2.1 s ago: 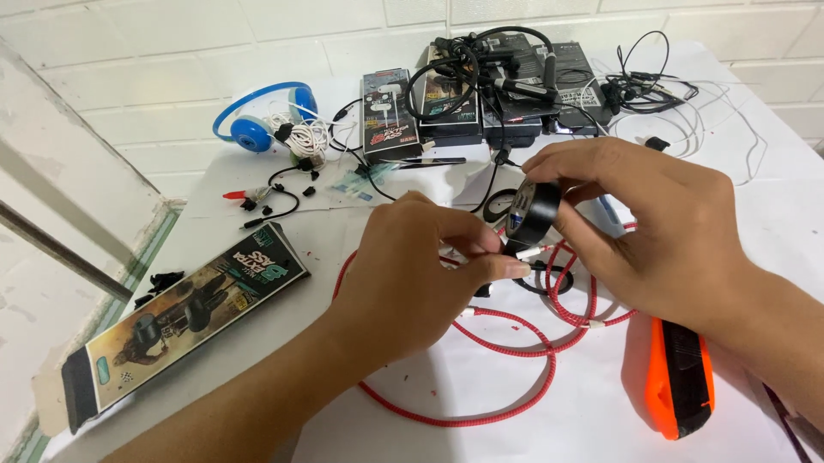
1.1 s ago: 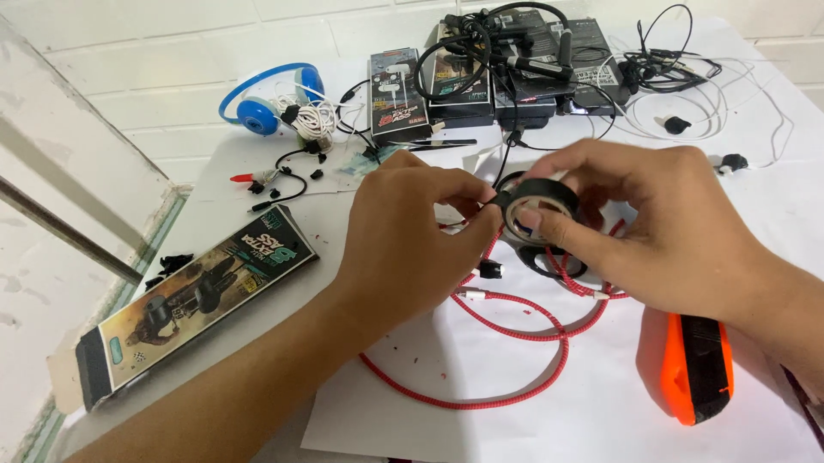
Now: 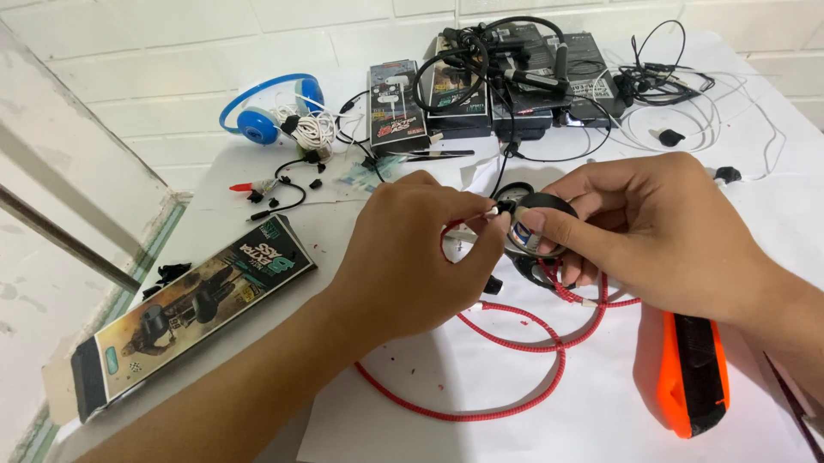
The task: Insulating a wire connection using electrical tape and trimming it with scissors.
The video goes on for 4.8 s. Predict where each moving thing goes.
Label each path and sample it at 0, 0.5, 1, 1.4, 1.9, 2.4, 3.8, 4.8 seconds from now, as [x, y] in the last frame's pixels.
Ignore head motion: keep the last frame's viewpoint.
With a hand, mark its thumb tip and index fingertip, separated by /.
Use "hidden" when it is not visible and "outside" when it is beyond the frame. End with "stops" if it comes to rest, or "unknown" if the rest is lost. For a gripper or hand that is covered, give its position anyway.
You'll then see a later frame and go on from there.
black electrical tape roll: [542, 225] [531, 228] [522, 231] [517, 235] [507, 232] [518, 224] [530, 244] [525, 244]
left hand: [503, 221]/[495, 237] [489, 192]/[464, 254] [493, 191]/[496, 211] [502, 196]/[499, 215] [489, 196]/[485, 204] [503, 184]/[497, 188] [519, 210]/[515, 200] [510, 209]/[504, 213]
right hand: [527, 221]/[527, 232] [521, 230]/[515, 232] [519, 240]/[507, 256] [517, 261]/[506, 208] [496, 259]/[530, 275] [504, 242]/[495, 208] [550, 202]/[534, 227] [551, 218]/[523, 203]

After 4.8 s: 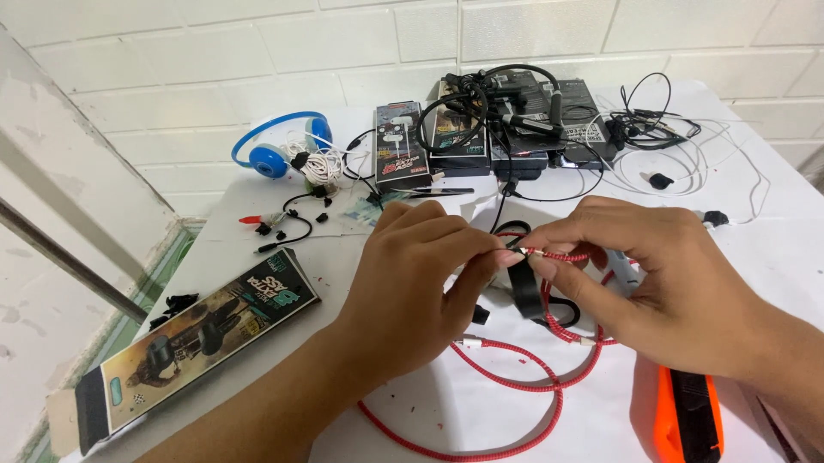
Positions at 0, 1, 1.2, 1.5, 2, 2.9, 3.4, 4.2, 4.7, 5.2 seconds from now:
black electrical tape roll: [524, 288] [517, 286] [517, 286] [515, 283] [510, 282] [485, 265] [484, 255] [485, 262] [518, 293] [510, 259]
black-handled scissors: [541, 291] [541, 291] [541, 291] [541, 291] [541, 291] [541, 291] [541, 291] [532, 283] [543, 294] [535, 273]
left hand: [509, 255]/[503, 257] [498, 246]/[493, 256] [500, 249]/[493, 253] [487, 247]/[487, 260] [496, 245]/[495, 252] [477, 228]/[467, 233] [466, 219]/[459, 226] [474, 225]/[463, 235] [504, 252]/[497, 261] [480, 224]/[473, 233]
right hand: [548, 264]/[522, 248] [511, 324]/[506, 257] [509, 326]/[511, 266] [509, 324]/[500, 252] [520, 313]/[512, 240] [577, 307]/[549, 268] [561, 302]/[511, 248] [562, 316]/[526, 259] [557, 323]/[511, 237] [570, 286]/[533, 236]

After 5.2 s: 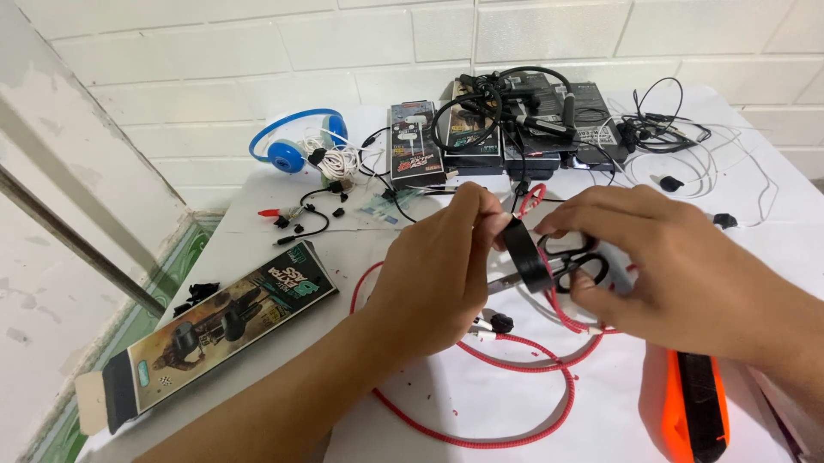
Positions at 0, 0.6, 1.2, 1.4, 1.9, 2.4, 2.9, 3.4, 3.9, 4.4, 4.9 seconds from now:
black electrical tape roll: [525, 256] [519, 247] [498, 231] [507, 243] [540, 288] [565, 294] [522, 261] [519, 276] [526, 296] [526, 311] [522, 315]
black-handled scissors: [551, 269] [550, 266] [599, 233] [630, 224] [594, 265] [600, 275] [670, 237] [664, 277] [622, 293] [603, 303] [599, 303]
left hand: [497, 221]/[489, 230] [484, 227]/[482, 222] [468, 204]/[467, 207] [483, 210]/[479, 218] [517, 239]/[514, 257] [525, 242]/[530, 263] [493, 209]/[498, 229] [514, 234]/[502, 243] [539, 253]/[516, 260] [538, 262]/[523, 272] [546, 267]/[531, 275]
right hand: [582, 284]/[547, 234] [589, 273]/[534, 244] [626, 284]/[606, 214] [648, 274]/[644, 190] [625, 309]/[562, 243] [615, 321]/[558, 267] [700, 268]/[692, 259] [681, 336]/[722, 286] [650, 337]/[693, 301] [652, 336]/[676, 323] [617, 341]/[649, 346]

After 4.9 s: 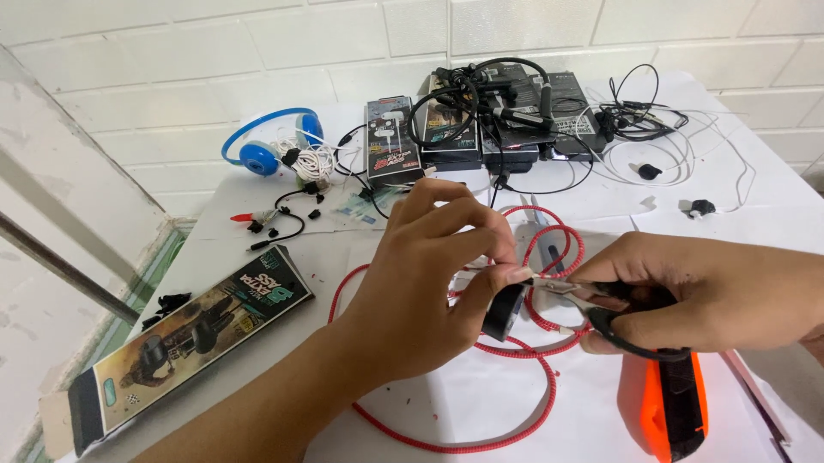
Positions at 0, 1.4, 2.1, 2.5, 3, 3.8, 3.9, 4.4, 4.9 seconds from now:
black-handled scissors: [582, 296] [601, 209] [564, 187] stops
left hand: [523, 263]/[509, 272] [497, 238]/[478, 245] [500, 263]/[494, 271] [516, 258]/[506, 253] [511, 259]/[510, 243] [502, 258]/[514, 247] [504, 258]/[513, 251] [511, 264]/[502, 249] [521, 263]/[515, 256]
right hand: [602, 334]/[632, 338] [622, 226]/[636, 220] [521, 270]/[517, 268] [531, 248]/[518, 262] [535, 241]/[526, 265] [534, 246]/[514, 256] [533, 250]/[513, 254] [534, 252]/[517, 255] [534, 252]/[519, 270]

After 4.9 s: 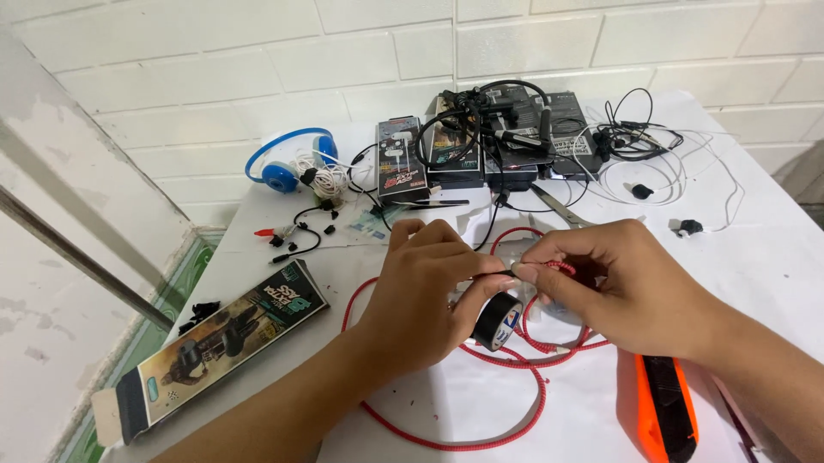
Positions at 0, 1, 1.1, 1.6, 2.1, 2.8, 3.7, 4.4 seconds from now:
black electrical tape roll: [497, 322] [497, 322] [497, 322] [497, 322] [497, 322] [479, 332] [586, 199] [620, 219]
red braided cable: [530, 363] [529, 365] [531, 365] [529, 366] [526, 364] [514, 366] [527, 373] [536, 361]
left hand: [512, 281]/[507, 275] [497, 268]/[498, 276] [499, 265]/[485, 276] [413, 201]/[408, 236] [424, 204]/[428, 251] [446, 303]/[446, 313] [416, 247]/[410, 252] [496, 329]/[480, 331]
right hand: [524, 272]/[511, 288] [523, 263]/[512, 281] [526, 265]/[510, 271] [567, 239]/[567, 242] [621, 183]/[641, 234] [509, 323]/[493, 312] [578, 220]/[594, 215] [590, 217]/[594, 214]

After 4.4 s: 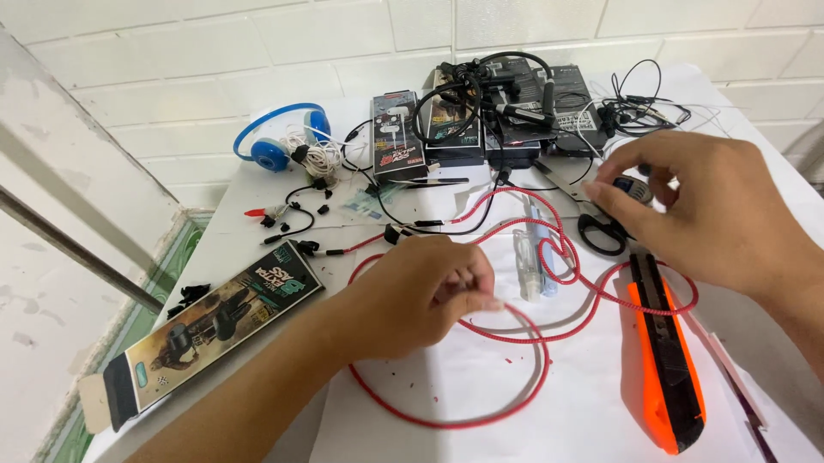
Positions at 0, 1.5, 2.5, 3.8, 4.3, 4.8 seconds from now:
red braided cable: [539, 340] [510, 334] [506, 330] [513, 331] stops
clear plastic lighter: [527, 265] [519, 257] [544, 267] [545, 215] [538, 222] [539, 227]
left hand: [499, 307]/[482, 309] [485, 241]/[500, 241] [504, 250]/[504, 256] [500, 269]/[520, 260] [508, 279]/[516, 271] [507, 279]/[513, 229]
right hand: [596, 191]/[601, 188] [515, 275]/[531, 248] [509, 275]/[497, 262] [544, 211]/[540, 211] [543, 214]/[527, 231] [539, 216]/[535, 249]

